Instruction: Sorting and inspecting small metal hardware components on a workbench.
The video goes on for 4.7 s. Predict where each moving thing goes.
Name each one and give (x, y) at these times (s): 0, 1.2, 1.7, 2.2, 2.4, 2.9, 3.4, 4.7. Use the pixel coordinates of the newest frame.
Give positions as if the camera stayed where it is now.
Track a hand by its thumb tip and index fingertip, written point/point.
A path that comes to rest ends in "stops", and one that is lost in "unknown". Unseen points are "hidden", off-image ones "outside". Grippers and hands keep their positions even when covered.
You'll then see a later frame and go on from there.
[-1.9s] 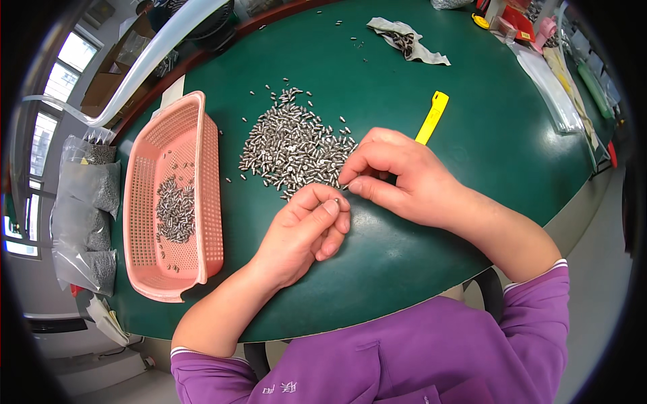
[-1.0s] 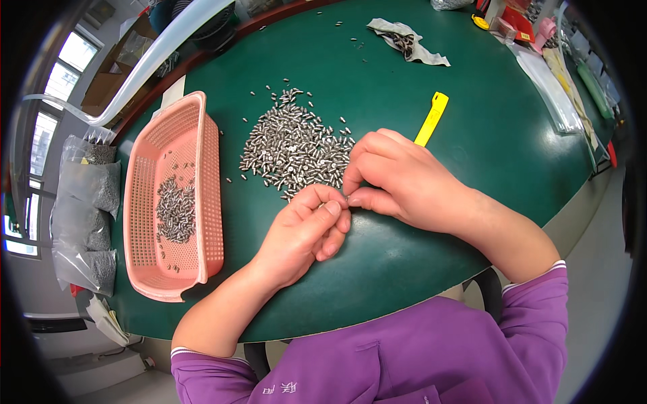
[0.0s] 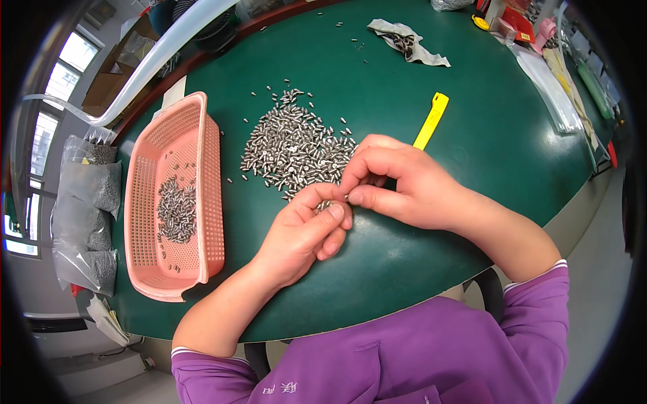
handful of small metal pins: (325, 206) (330, 219) (327, 208) (331, 215) (332, 217) (333, 222) (326, 206) (332, 221)
left hand: (336, 202)/(347, 200) (327, 191)/(345, 202) (338, 204)/(348, 205) (327, 195)/(343, 207) (325, 193)/(346, 206) (333, 198)/(346, 208) (336, 199)/(347, 203) (332, 203)/(341, 203)
right hand: (355, 197)/(350, 190) (371, 182)/(367, 176) (357, 207)/(355, 195) (375, 164)/(372, 155) (375, 171)/(372, 162) (378, 170)/(374, 162) (361, 195)/(361, 183) (367, 184)/(365, 176)

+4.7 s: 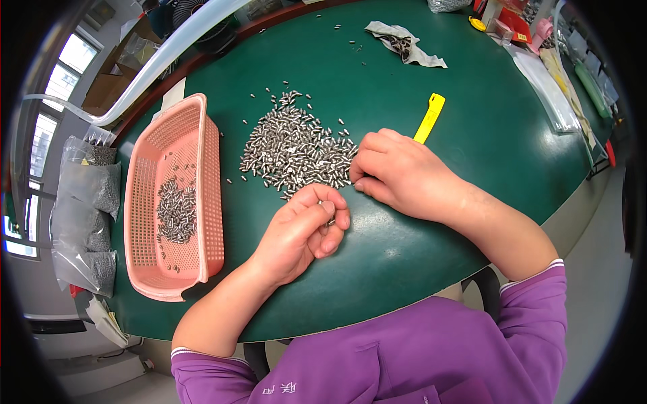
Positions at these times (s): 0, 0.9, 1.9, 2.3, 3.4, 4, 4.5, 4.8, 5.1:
handful of small metal pins: (330, 220) (326, 216) (322, 205) (329, 215) (327, 218) (332, 211) (328, 219) (324, 205) (331, 214)
left hand: (330, 202)/(339, 202) (319, 192)/(340, 203) (335, 199)/(341, 203) (321, 192)/(337, 203) (329, 201)/(338, 204) (329, 197)/(342, 202) (326, 194)/(343, 200) (336, 203)/(345, 197) (329, 198)/(339, 200)
right hand: (364, 184)/(362, 176) (366, 180)/(358, 170) (352, 203)/(337, 193) (375, 155)/(358, 141) (369, 184)/(368, 177) (367, 163)/(364, 155) (371, 175)/(370, 168) (352, 199)/(350, 189) (359, 185)/(356, 175)

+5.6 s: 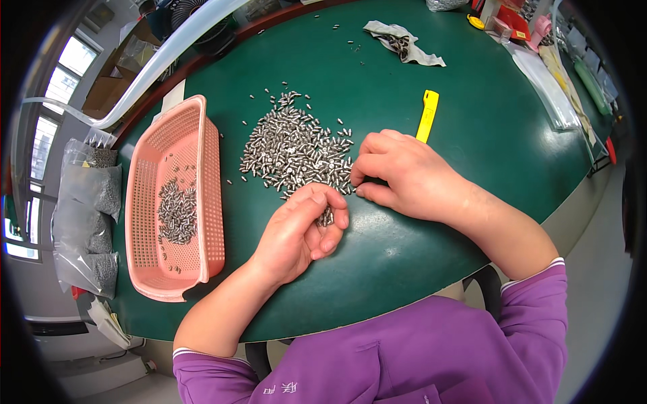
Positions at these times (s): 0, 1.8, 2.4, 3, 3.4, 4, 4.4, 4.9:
left hand: (318, 190)/(339, 201) (333, 200)/(342, 201) (319, 192)/(341, 202) (336, 205)/(342, 195) (320, 192)/(339, 199) (313, 189)/(336, 196) (340, 208)/(345, 207) (319, 196)/(339, 205)
right hand: (368, 187)/(364, 179) (353, 191)/(343, 181) (370, 177)/(363, 168) (349, 199)/(346, 190) (363, 202)/(360, 193) (372, 235)/(367, 226) (352, 207)/(346, 198) (368, 182)/(361, 173)

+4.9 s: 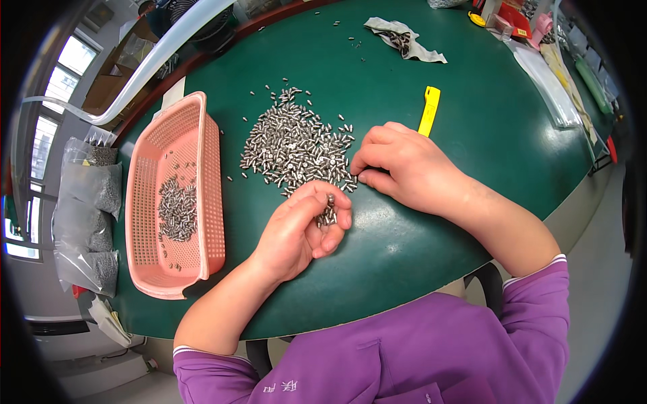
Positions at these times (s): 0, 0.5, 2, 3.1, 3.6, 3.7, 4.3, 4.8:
handful of small metal pins: (328, 213) (321, 201) (322, 202) (323, 203) (327, 211) (326, 211) (327, 215) (319, 201)
left hand: (321, 192)/(341, 201) (335, 196)/(342, 195) (337, 200)/(343, 193) (338, 201)/(343, 194) (323, 187)/(339, 197) (321, 187)/(340, 199) (325, 189)/(338, 198) (336, 201)/(338, 197)
right hand: (370, 178)/(363, 170) (361, 186)/(361, 177) (352, 198)/(344, 192) (350, 202)/(344, 194) (366, 172)/(358, 160) (367, 172)/(358, 160) (361, 175)/(359, 169) (356, 188)/(351, 182)

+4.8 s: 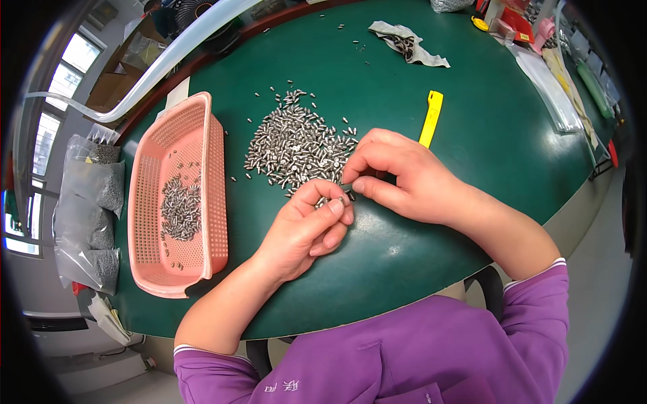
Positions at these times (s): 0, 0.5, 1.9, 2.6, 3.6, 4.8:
handful of small metal pins: (322, 203) (331, 215) (326, 213) (324, 205) (326, 207) (315, 207)
left hand: (339, 203)/(342, 199) (328, 195)/(342, 200) (314, 184)/(340, 201) (337, 197)/(345, 199) (341, 206)/(347, 202) (302, 177)/(326, 191)
right hand: (359, 191)/(354, 184) (365, 201)/(360, 192) (360, 198)/(353, 189) (354, 201)/(349, 190) (354, 203)/(346, 194) (361, 195)/(361, 187)

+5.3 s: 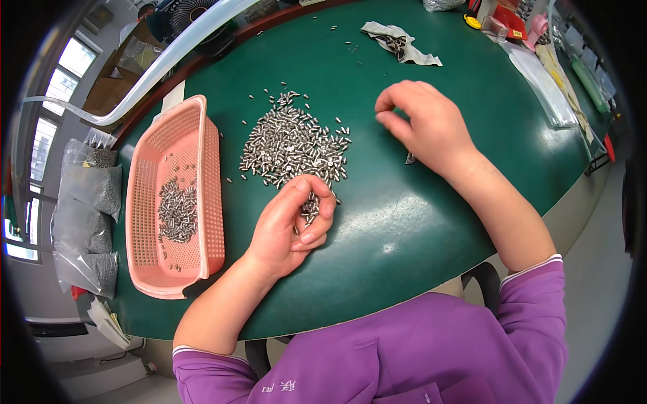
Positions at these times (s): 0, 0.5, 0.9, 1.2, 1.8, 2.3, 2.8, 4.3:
right hand: (395, 113)/(383, 98) (365, 145)/(338, 133) (365, 170)/(344, 157) (367, 157)/(349, 145) (372, 160)/(369, 149) (374, 159)/(368, 151) (372, 174)/(369, 169) (353, 191)/(350, 181)

